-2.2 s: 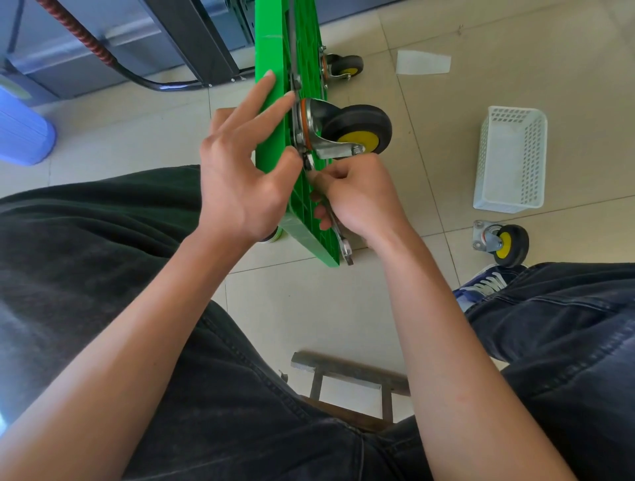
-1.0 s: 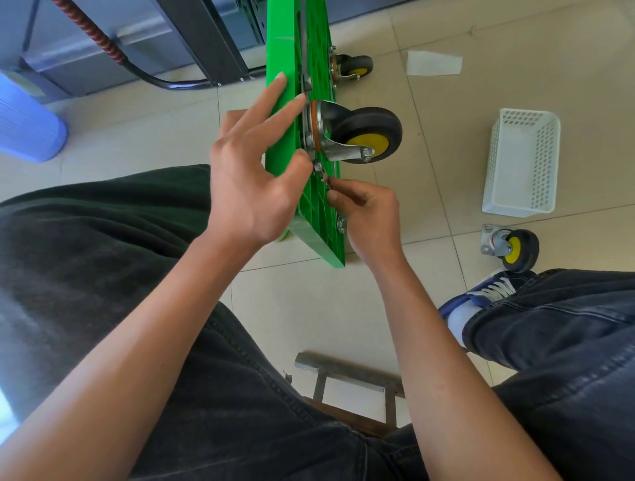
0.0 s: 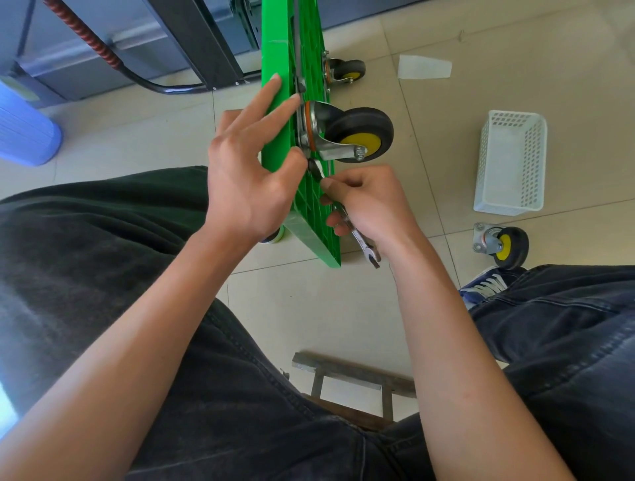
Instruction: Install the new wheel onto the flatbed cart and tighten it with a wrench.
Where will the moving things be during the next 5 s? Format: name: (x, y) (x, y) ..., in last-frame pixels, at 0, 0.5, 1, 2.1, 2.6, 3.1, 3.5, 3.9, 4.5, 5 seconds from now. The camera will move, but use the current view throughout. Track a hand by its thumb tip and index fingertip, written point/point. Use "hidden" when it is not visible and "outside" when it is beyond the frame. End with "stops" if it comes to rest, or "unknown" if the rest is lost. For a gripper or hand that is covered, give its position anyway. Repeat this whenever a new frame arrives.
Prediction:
silver open-end wrench: (345, 216) (335, 188) (328, 187) (339, 211) (350, 215) (337, 192) (334, 189) (324, 189) stops
right hand: (329, 183)/(323, 190) (336, 195)/(329, 184) (329, 195)/(328, 180) (329, 180)/(318, 193) (333, 193)/(330, 186) (333, 196)/(326, 186) (335, 196)/(330, 184) (327, 200)/(324, 187) (328, 198)/(326, 182) (323, 194)/(321, 180)

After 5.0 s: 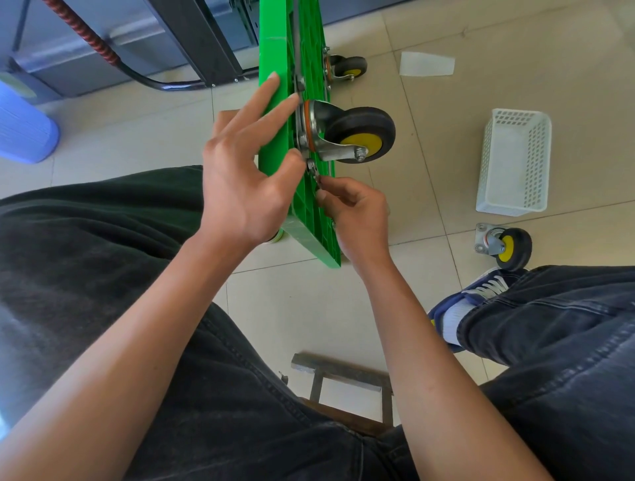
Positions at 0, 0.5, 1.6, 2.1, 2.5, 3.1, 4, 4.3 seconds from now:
silver open-end wrench: (321, 188) (330, 217) (322, 187) (321, 189) (326, 220) (353, 216) (322, 188) (321, 188)
right hand: (323, 195)/(320, 181) (319, 179)/(310, 191) (325, 197)/(323, 180) (322, 196)/(320, 181) (317, 187)/(312, 201) (337, 193)/(331, 179) (324, 197)/(320, 178) (321, 193)/(320, 175)

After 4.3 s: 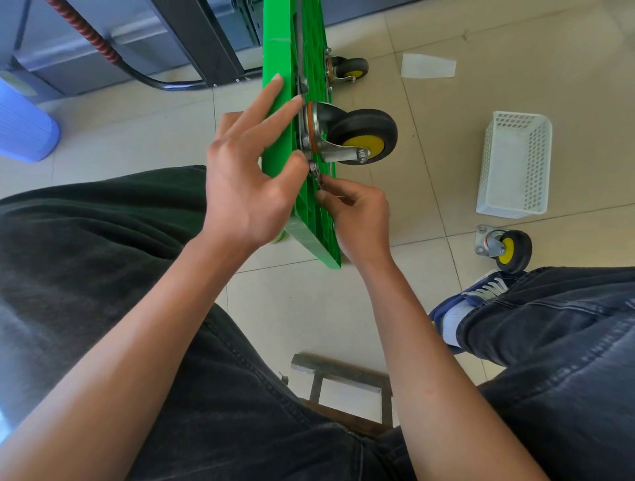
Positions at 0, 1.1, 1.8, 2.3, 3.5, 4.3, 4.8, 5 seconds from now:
silver open-end wrench: (322, 188) (339, 225) (330, 190) (322, 190) (352, 216) (332, 188) (321, 189) (321, 189)
right hand: (322, 194)/(322, 176) (330, 198)/(317, 193) (334, 199)/(328, 178) (326, 202)/(324, 182) (334, 185)/(326, 187) (334, 195)/(331, 178) (320, 198)/(321, 181) (320, 195)/(319, 182)

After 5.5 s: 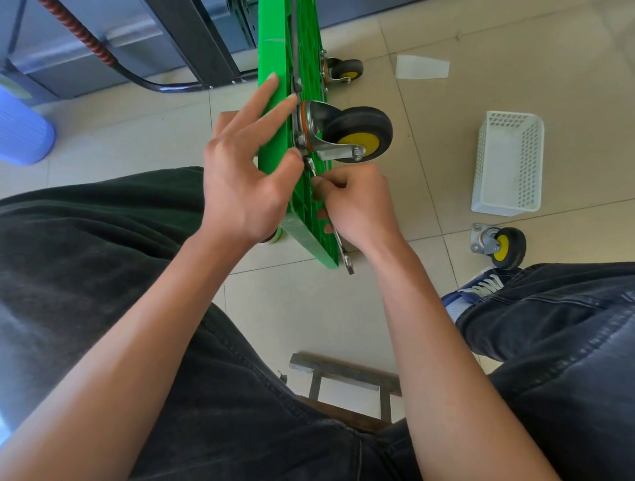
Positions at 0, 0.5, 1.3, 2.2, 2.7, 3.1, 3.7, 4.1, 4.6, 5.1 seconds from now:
silver open-end wrench: (330, 218) (335, 195) (320, 185) (334, 222) (328, 186) (319, 183) (321, 182) (318, 181) stops
right hand: (321, 179)/(320, 198) (332, 190)/(327, 177) (318, 193)/(317, 176) (317, 187)/(311, 189) (330, 190)/(327, 174) (321, 191)/(321, 174) (323, 191)/(322, 172) (320, 191)/(318, 172) (316, 186)/(316, 171) (317, 185)/(313, 172)

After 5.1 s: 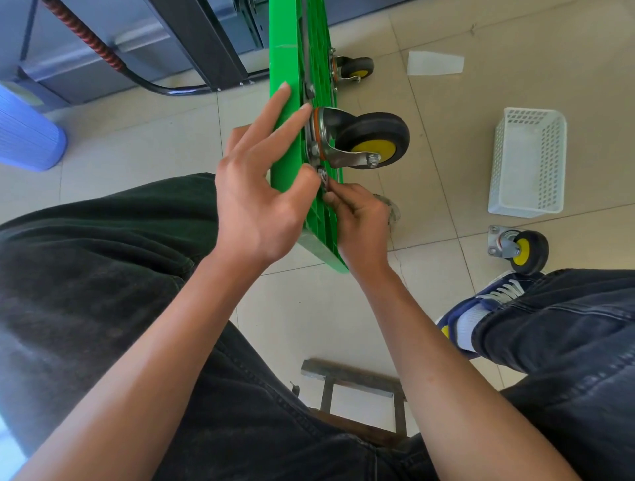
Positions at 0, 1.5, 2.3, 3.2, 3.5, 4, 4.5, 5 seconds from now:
silver open-end wrench: (327, 189) (344, 228) (340, 184) (338, 216) (341, 220) (349, 185) (334, 181) (327, 180)
left hand: (304, 165)/(305, 104) (304, 166)/(306, 104) (290, 142)/(307, 107) stops
right hand: (331, 193)/(327, 179) (335, 206)/(323, 212) (337, 191)/(337, 165) (327, 181)/(315, 192) (325, 172)/(329, 208) (348, 189)/(334, 183) (333, 186)/(326, 164) (328, 182)/(321, 166)

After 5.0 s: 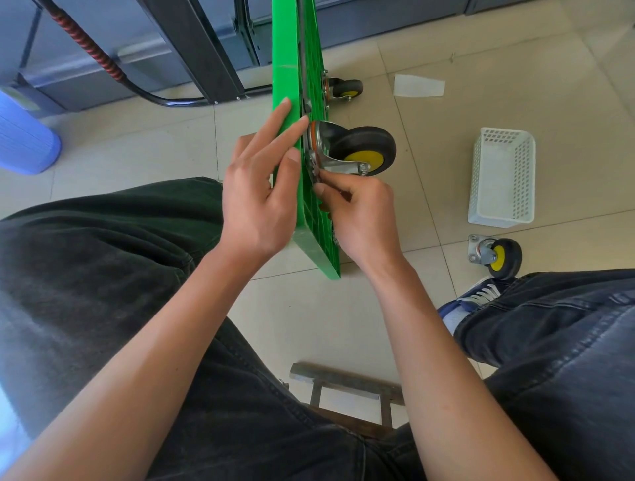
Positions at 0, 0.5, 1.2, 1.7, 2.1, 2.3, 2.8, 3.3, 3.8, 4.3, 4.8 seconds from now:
silver open-end wrench: (319, 182) (335, 216) (333, 180) (320, 179) (329, 217) (334, 216) (355, 213) (329, 179) (320, 179) (335, 216) (353, 214)
right hand: (321, 184)/(315, 170) (317, 173)/(314, 197) (334, 183)/(327, 168) (323, 185)/(320, 168) (318, 178)/(308, 185) (318, 170)/(318, 199) (336, 184)/(332, 182) (329, 181)/(323, 165) (321, 184)/(316, 168) (318, 167)/(319, 199) (338, 178)/(332, 180)

